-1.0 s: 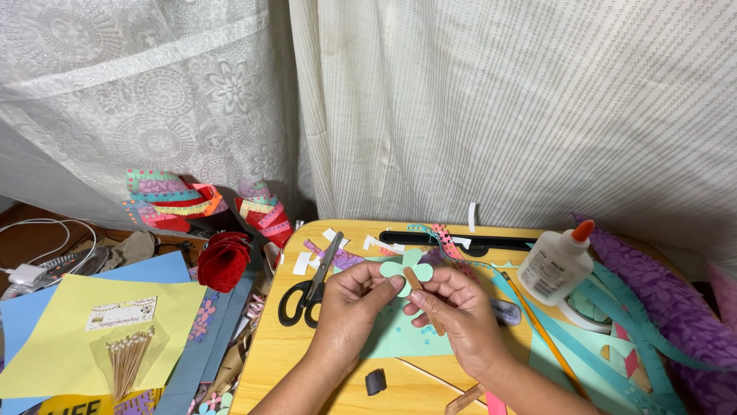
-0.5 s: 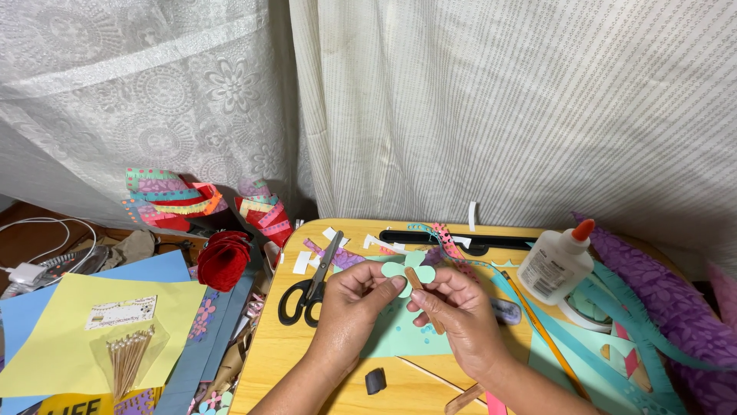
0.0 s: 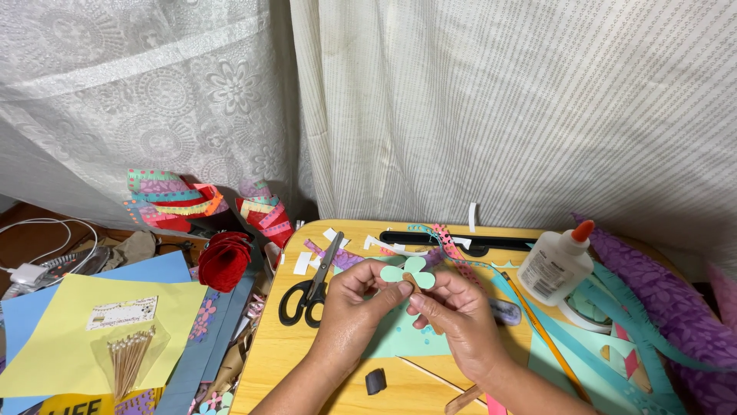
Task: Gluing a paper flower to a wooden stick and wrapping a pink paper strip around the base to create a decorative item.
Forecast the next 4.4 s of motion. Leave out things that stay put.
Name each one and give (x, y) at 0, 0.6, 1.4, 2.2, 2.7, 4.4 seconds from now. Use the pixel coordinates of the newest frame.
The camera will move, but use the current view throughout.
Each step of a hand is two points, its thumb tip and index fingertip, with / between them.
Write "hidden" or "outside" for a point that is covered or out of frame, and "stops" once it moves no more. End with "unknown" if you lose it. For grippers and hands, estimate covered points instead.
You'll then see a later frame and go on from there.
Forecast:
wooden stick with mint paper flower: (411, 281) (417, 293) (429, 290) (433, 289) (433, 288) (416, 289)
left hand: (409, 283)/(397, 289) (417, 290)/(399, 300) (433, 307)/(408, 322) (428, 301)/(426, 297) (425, 300)/(426, 290) (596, 340)/(588, 344)
right hand: (414, 299)/(417, 296) (423, 292)/(421, 287) (436, 284)/(441, 278) (437, 289)/(437, 280) (433, 295)/(434, 284) (419, 285)/(421, 281)

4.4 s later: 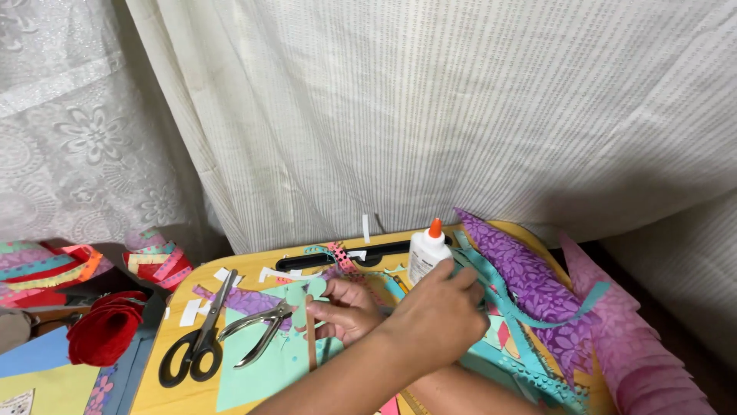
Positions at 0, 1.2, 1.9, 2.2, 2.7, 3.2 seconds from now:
wooden stick with mint paper flower: (309, 311) (297, 314) (315, 337) (315, 331) stops
mint green paper flower cutout: hidden hidden (321, 286) (308, 313) stops
left hand: (467, 322)/(463, 327) (472, 293)/(480, 280) (312, 287)/(316, 290) (302, 316)/(286, 333) (295, 318)/(283, 322) (293, 316)/(286, 321)
right hand: (310, 307)/(313, 303) (321, 309)/(323, 296) (311, 312)/(309, 289) (314, 312)/(310, 301) (315, 320)/(313, 314) (312, 324)/(309, 315)

